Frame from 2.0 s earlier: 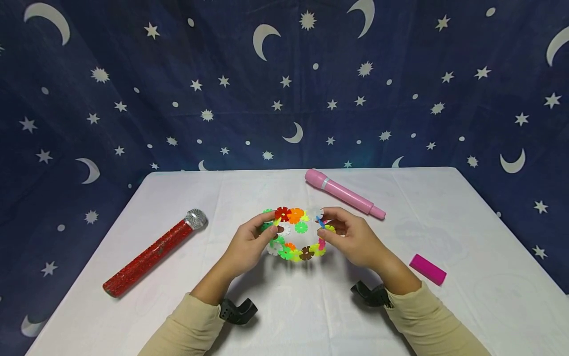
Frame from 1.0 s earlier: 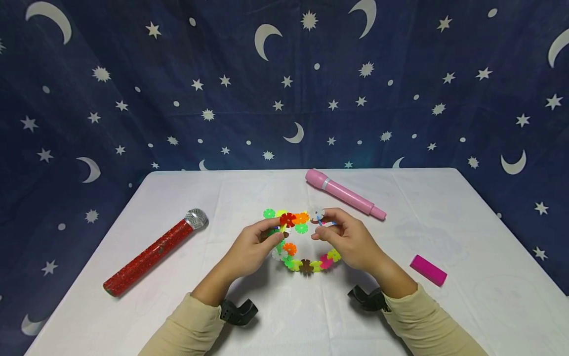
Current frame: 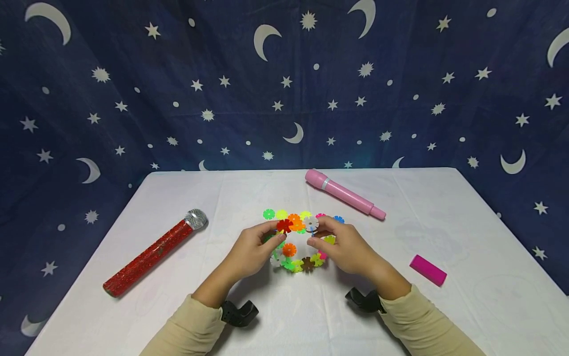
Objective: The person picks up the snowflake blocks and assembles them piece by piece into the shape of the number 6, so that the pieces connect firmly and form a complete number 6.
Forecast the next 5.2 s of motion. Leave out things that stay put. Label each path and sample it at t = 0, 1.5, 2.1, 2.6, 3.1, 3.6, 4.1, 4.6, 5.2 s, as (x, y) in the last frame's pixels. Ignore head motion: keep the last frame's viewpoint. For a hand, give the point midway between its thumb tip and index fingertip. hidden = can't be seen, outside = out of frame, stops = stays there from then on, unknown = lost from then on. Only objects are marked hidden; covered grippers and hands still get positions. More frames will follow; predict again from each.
multicolored ring of snowflake blocks: (302, 244) (307, 253) (306, 255) (304, 256) (302, 257) stops
right hand: (312, 236) (314, 232) (312, 237) (313, 237) (308, 242) (312, 236) (312, 241) (308, 241) (323, 246)

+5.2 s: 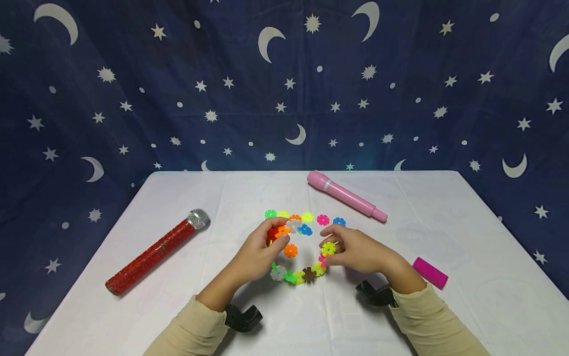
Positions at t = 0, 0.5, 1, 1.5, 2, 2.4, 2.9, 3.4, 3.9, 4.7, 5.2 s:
multicolored ring of snowflake blocks: (301, 254) (298, 250) (298, 251) (296, 250) (295, 252) (295, 253) (297, 248) (288, 251) (293, 260) (294, 258) (289, 254)
blue snowflake block: (340, 222) (340, 222) (340, 222) (340, 222) (340, 222) (340, 222) (340, 222) (340, 222) (340, 220) (342, 237) (339, 233)
left hand: (291, 232) (293, 234) (292, 238) (300, 238) (300, 242) (300, 243) (290, 235) (286, 235) (292, 242) (290, 242) (284, 236)
right hand: (324, 247) (325, 240) (321, 243) (319, 245) (316, 247) (312, 245) (315, 242) (316, 250) (330, 234) (342, 236) (337, 234)

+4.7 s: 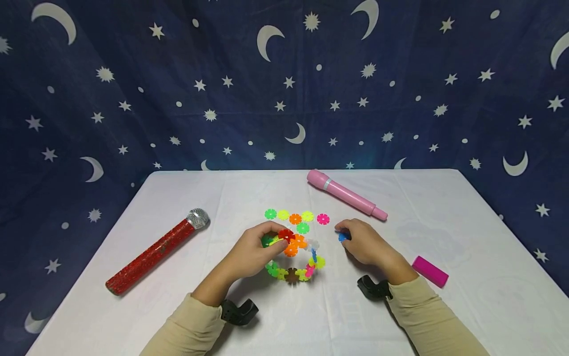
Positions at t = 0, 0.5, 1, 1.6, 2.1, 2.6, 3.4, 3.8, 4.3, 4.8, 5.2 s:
multicolored ring of snowflake blocks: (293, 257) (289, 253) (290, 252) (293, 254) (293, 255) (293, 255) (285, 262) (293, 267) (293, 267) (291, 267) (289, 269)
blue snowflake block: (342, 236) (339, 233) (319, 231) (317, 234) (314, 236) (312, 237) (301, 238) (307, 241) (306, 241) (302, 240) (299, 241)
pink snowflake block: (323, 219) (323, 219) (323, 219) (323, 219) (323, 219) (323, 219) (323, 219) (323, 218) (326, 230) (333, 239) (317, 234)
right hand: (342, 235) (336, 233) (323, 230) (320, 234) (317, 237) (315, 238) (325, 228) (324, 235) (327, 238) (329, 239) (320, 238)

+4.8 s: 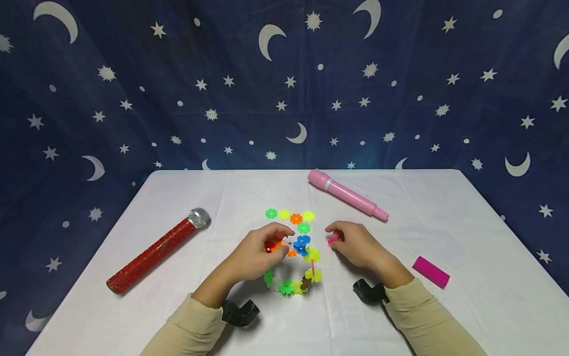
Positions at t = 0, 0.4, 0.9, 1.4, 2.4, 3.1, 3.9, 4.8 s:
blue snowflake block: (303, 240) (300, 241) (299, 242) (298, 245) (289, 236) (280, 233) stops
pink snowflake block: (334, 239) (319, 234) (313, 236) (308, 240) (299, 227) (286, 222) stops
green snowflake block: (303, 228) (303, 228) (303, 228) (303, 228) (303, 228) (303, 228) (304, 227) (317, 233)
left hand: (293, 244) (298, 246) (300, 247) (300, 250) (295, 239) (290, 235) (290, 236) (291, 230)
right hand: (330, 239) (321, 238) (317, 238) (312, 243) (307, 253) (318, 238) (311, 240) (318, 235)

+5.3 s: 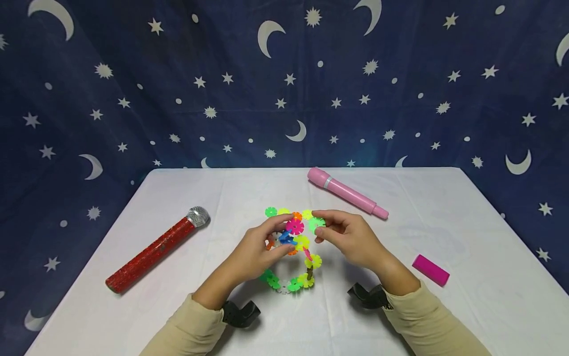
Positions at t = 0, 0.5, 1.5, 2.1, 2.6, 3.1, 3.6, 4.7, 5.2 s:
multicolored ring of snowflake blocks: (291, 265) (295, 267) (297, 269) (272, 257) (269, 259) (284, 263) (286, 263) (293, 269) (294, 269)
blue snowflake block: (286, 236) (290, 239) (290, 240) (263, 226) (262, 228) (274, 235) (276, 235) hidden (281, 243)
pink snowflake block: (295, 226) (299, 231) (300, 232) (272, 217) (272, 219) (281, 227) (283, 228) (295, 238) (293, 237)
green snowflake block: (317, 224) (315, 227) (312, 224) (284, 210) (284, 213) (291, 218) (293, 221) (308, 234) (307, 234)
orange snowflake block: (293, 251) hidden hidden (293, 246) (311, 244) (324, 245) (322, 241) (321, 228) (319, 229)
left hand: (295, 233) (300, 238) (301, 238) (272, 224) (273, 226) (286, 232) (290, 231) (303, 236) (303, 236)
right hand: (316, 225) (318, 227) (313, 224) (298, 258) (313, 253) (321, 247) (325, 244) (326, 229) (324, 230)

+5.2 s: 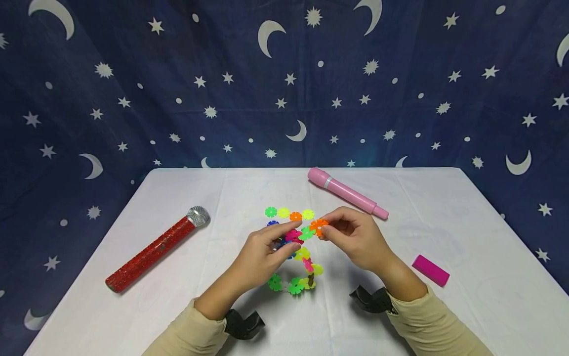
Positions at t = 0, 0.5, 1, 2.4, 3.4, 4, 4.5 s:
pink snowflake block: (293, 237) (290, 232) (284, 227) (277, 225) (269, 228) stops
green snowflake block: (307, 233) (301, 227) (294, 220) (284, 217) (277, 222) stops
orange snowflake block: (319, 228) (313, 220) (304, 212) (293, 208) (285, 212) stops
yellow snowflake block: (309, 215) (309, 215) (309, 215) (309, 215) (310, 221) (312, 221) (315, 203)
left hand: (303, 236) (296, 234) (289, 226) (284, 226) (283, 224) (284, 219) (285, 219)
right hand: (324, 230) (319, 227) (305, 258) (302, 254) (313, 224) (315, 224) (316, 206)

